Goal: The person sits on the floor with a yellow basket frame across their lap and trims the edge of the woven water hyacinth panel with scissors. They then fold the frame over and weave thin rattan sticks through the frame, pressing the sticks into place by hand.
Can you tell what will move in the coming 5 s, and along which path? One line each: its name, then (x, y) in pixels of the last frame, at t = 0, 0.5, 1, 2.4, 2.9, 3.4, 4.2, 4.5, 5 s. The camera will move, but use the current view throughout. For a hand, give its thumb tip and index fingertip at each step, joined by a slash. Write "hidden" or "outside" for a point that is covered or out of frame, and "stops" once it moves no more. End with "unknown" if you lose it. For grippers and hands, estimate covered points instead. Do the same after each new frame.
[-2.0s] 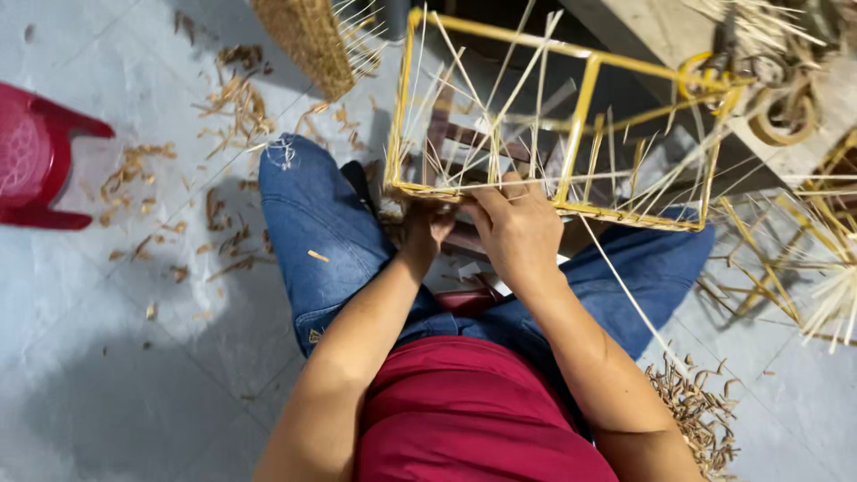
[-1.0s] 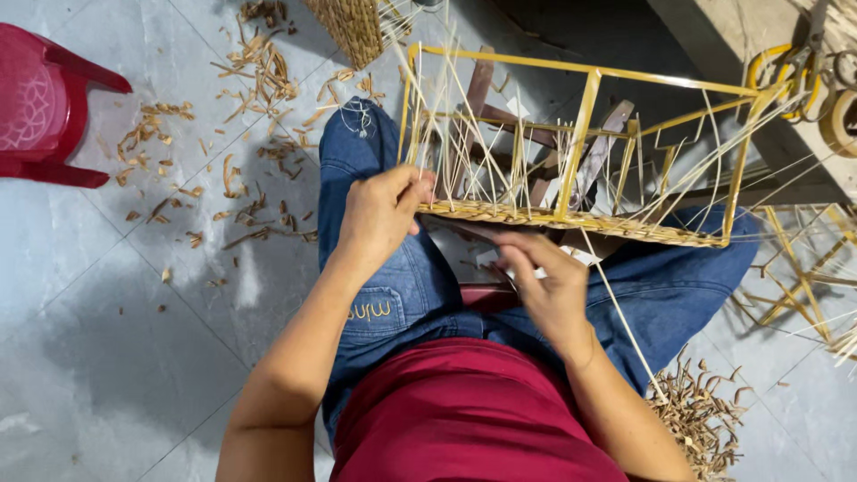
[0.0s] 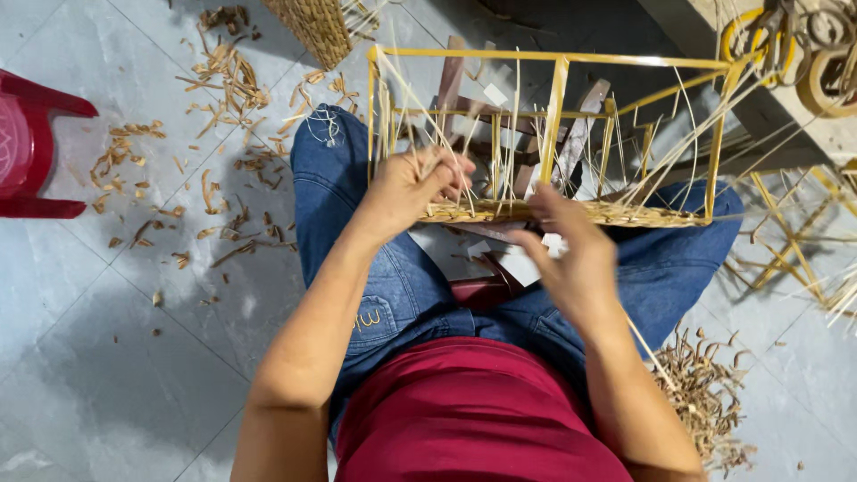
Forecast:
yellow basket frame with woven panel and rattan sticks: (546, 145) (542, 142) (544, 142) (540, 147) (539, 142) (534, 143) (539, 139) (539, 143) (518, 133)
left hand: (455, 168)/(466, 170) (449, 168)/(447, 153) (489, 195)/(493, 197) (472, 222)/(464, 213) (474, 215)/(471, 196) (480, 209)/(475, 205) (458, 107)/(472, 124) (260, 141)/(258, 134) (566, 239)/(572, 181)
right hand: (513, 231)/(538, 186) (486, 116)/(470, 121) (462, 116)/(443, 121) (509, 227)/(500, 219) (506, 216)/(515, 190) (511, 215)/(527, 221) (536, 290)/(539, 275) (639, 259)/(652, 248) (639, 224)/(679, 214)

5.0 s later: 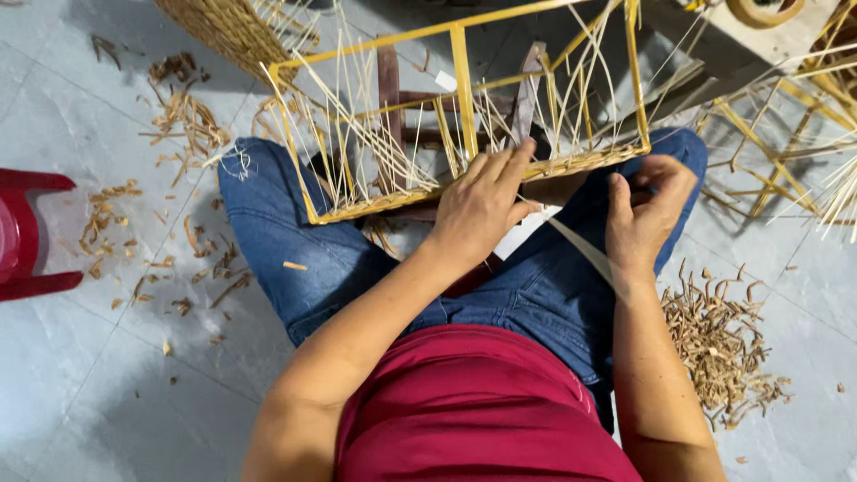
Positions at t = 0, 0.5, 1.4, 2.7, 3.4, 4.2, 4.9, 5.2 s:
yellow basket frame with woven panel and rattan sticks: (465, 114) (449, 137) (442, 132) (438, 140) (443, 131) (443, 132) (432, 134) (429, 137)
left hand: (537, 208)/(528, 150) (506, 196)/(496, 198) (537, 191)/(529, 190) (545, 160)/(541, 164) (555, 220)/(546, 213) (562, 220)/(546, 215) (549, 140)/(547, 147) (545, 144)/(545, 145)
right hand: (612, 178)/(648, 159) (587, 225)/(632, 180) (571, 82)/(563, 82) (553, 131)/(552, 135) (609, 178)/(609, 174) (619, 191)/(613, 191) (591, 103)/(566, 93) (577, 95)/(558, 79)

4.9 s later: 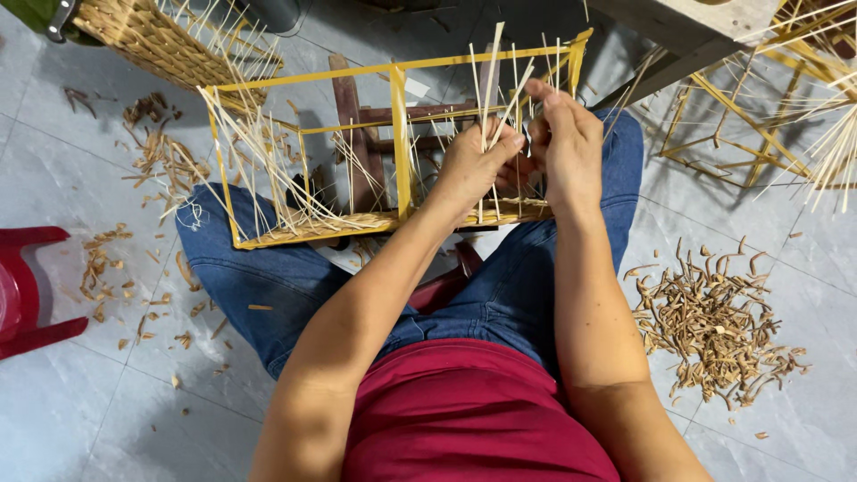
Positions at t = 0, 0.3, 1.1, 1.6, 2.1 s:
left hand: (519, 139)/(519, 146) (517, 143)/(517, 144) (538, 157)/(538, 159) (543, 199)/(530, 192) (540, 164)/(536, 172)
right hand: (554, 99)/(530, 91) (541, 91)/(521, 76) (549, 152)/(554, 136) (552, 172)/(550, 178) (562, 172)/(556, 172)

